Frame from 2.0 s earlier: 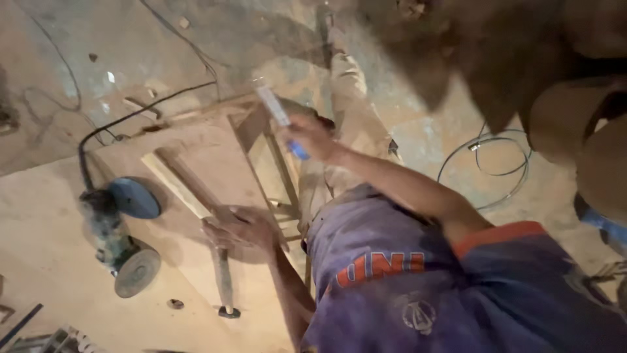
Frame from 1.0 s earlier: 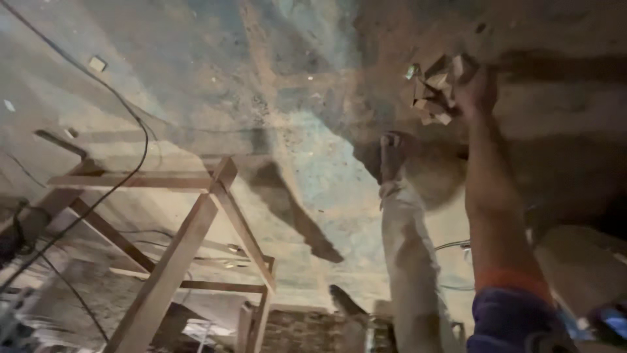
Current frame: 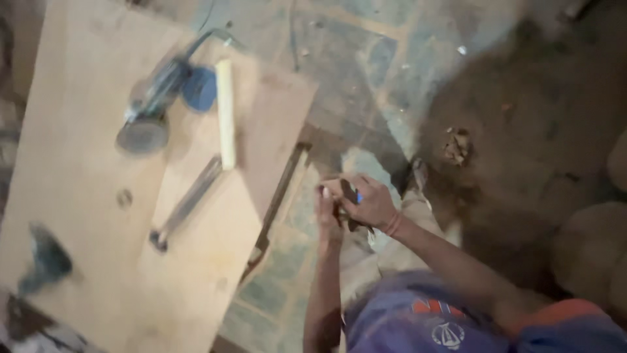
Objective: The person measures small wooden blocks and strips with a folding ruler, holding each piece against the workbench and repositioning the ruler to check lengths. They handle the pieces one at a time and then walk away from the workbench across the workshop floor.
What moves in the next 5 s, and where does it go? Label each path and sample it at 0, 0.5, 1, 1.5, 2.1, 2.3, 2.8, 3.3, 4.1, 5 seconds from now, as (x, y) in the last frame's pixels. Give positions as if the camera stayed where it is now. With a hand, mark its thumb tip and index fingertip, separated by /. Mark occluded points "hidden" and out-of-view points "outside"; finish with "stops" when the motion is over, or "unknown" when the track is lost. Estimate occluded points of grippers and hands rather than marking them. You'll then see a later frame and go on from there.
small tape measure: (357, 197) (399, 266) (355, 82) (289, 131) (263, 101) (263, 120) (263, 118) (274, 118) (260, 118) (263, 115)
triangular wooden block: (333, 188) (274, 260) (320, 120) (298, 138) (244, 211) (243, 203) (250, 192) (257, 193) (239, 198) (242, 187)
left hand: (325, 191)/(323, 178) (259, 270)/(278, 240) (305, 123)/(305, 109) (277, 149)/(286, 135) (235, 235)/(242, 194) (233, 230)/(247, 186) (233, 208)/(260, 178) (245, 207)/(260, 180) (226, 211)/(244, 183) (229, 200)/(243, 175)
right hand: (341, 196)/(345, 179) (388, 279)/(375, 267) (356, 98)/(322, 86) (297, 151)/(245, 123) (259, 106)/(259, 103) (258, 124)/(254, 121) (258, 119)/(257, 119) (269, 118)/(269, 117) (255, 119)/(255, 116) (259, 116)/(260, 113)

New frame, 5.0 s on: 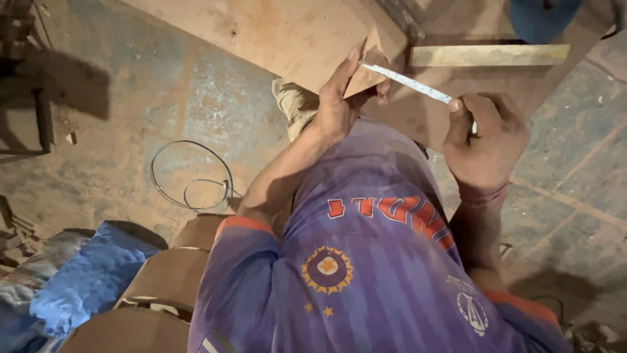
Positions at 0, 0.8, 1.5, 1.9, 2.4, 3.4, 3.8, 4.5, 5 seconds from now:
small tape measure: (459, 111) (463, 112) (460, 118) (460, 118) (459, 119) (458, 111) (434, 110) (435, 105) (436, 103)
triangular wooden block: (367, 69) (375, 63) (376, 68) (376, 69) (375, 71) (379, 54) (371, 65) stops
left hand: (351, 51)/(383, 68) (358, 47)/(390, 66) (359, 53)/(390, 72) (358, 54)/(389, 70) (359, 54)/(390, 73) (383, 80)/(363, 51) (394, 87)/(370, 31) (392, 87)/(366, 38) (383, 79)/(365, 35)
right hand: (459, 104)/(463, 107) (461, 104)/(464, 108) (457, 111)/(461, 114) (459, 112)/(461, 114) (458, 111)/(459, 115) (457, 105)/(454, 116) (434, 105)/(436, 110) (434, 98)/(437, 104) (434, 95)/(438, 99)

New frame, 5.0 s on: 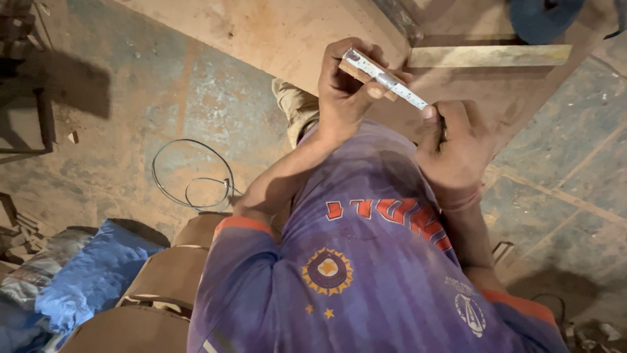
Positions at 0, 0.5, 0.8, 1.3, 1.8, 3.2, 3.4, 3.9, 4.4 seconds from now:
left hand: (382, 90)/(365, 46) (376, 87)/(366, 45) (376, 86)/(364, 46) (375, 81)/(364, 45) (376, 84)/(366, 53) (372, 78)/(367, 51) stops

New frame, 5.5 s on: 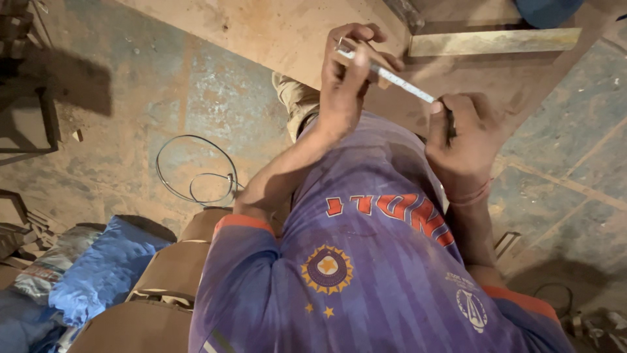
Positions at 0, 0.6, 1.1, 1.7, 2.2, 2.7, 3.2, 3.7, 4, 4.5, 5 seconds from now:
small tape measure: (439, 108) (463, 122) (482, 122) (480, 124) (479, 127) (479, 125) (499, 119) (467, 123) (441, 123) (452, 122) (447, 128)
triangular wooden block: (369, 61) (369, 85) (375, 89) (376, 97) (376, 98) (377, 97) (395, 65) (369, 62) (363, 52) (369, 55) (366, 69)
left hand: (356, 53)/(366, 32) (327, 38)/(383, 75) (359, 40)/(392, 82) (375, 55)/(395, 77) (375, 54)/(393, 79) (375, 49)/(394, 79) (378, 56)/(395, 41) (348, 59)/(372, 31) (314, 53)/(356, 41) (334, 60)/(366, 23) (338, 67)/(369, 41)
right hand: (440, 105)/(443, 106) (462, 116)/(466, 118) (483, 117)/(484, 120) (481, 121)/(483, 123) (478, 121)/(481, 126) (478, 119)/(480, 125) (499, 118)/(499, 116) (465, 116)/(466, 123) (437, 119)/(438, 121) (449, 115)/(451, 123) (445, 122)/(449, 126)

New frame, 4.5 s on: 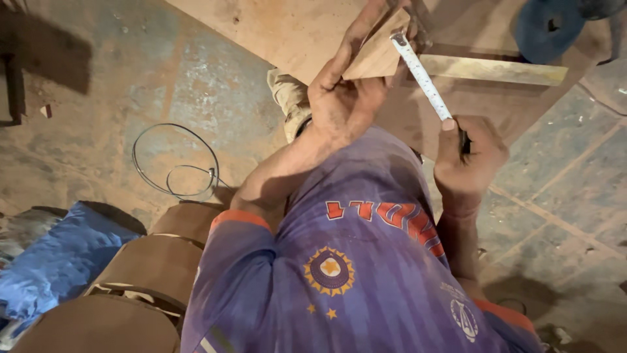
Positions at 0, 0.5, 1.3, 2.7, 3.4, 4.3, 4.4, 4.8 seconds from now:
triangular wooden block: (380, 51) (375, 65) (378, 68) (370, 51) (374, 68) (385, 78) stops
left hand: (345, 53)/(380, 18) (348, 60)/(380, 37) (361, 52)/(383, 39) (353, 62)/(357, 11) (365, 59)/(372, 35) (356, 46)/(388, 46) stops

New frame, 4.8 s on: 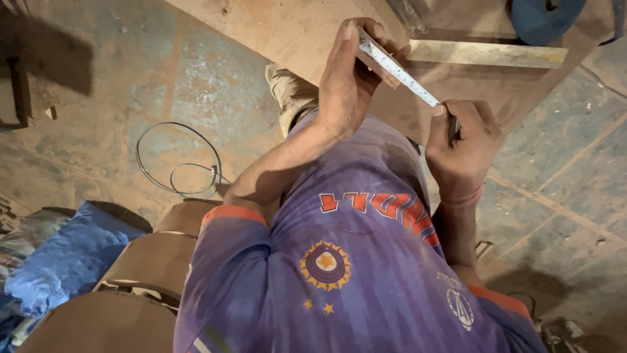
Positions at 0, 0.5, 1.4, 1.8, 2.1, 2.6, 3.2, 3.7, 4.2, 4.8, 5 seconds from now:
small tape measure: (443, 112) (445, 109) (439, 114) (437, 112) (437, 112) (435, 95) (429, 86) (424, 96) (426, 95) (421, 107) (421, 107)
triangular wooden block: (378, 62) (378, 59) (373, 64) (371, 63) (370, 63) (386, 62) (376, 62) (365, 69) (371, 55) (405, 74) (418, 69)
left hand: (346, 28)/(380, 34) (341, 24)/(376, 31) (336, 34)/(370, 40) (338, 33)/(369, 36) (337, 32)/(366, 37) (373, 76)/(379, 55) (362, 84)/(367, 45) (351, 89)/(364, 50) (351, 79)/(363, 43) (393, 81)/(407, 54) (404, 79)/(421, 51)
right hand: (441, 105)/(442, 112) (444, 104)/(446, 108) (438, 107)/(440, 113) (437, 107)/(438, 110) (437, 107)/(436, 108) (435, 94)/(436, 94) (430, 88)/(433, 85) (426, 95)/(426, 90) (420, 92)/(427, 92) (434, 81)/(444, 62) (437, 80)/(450, 55)

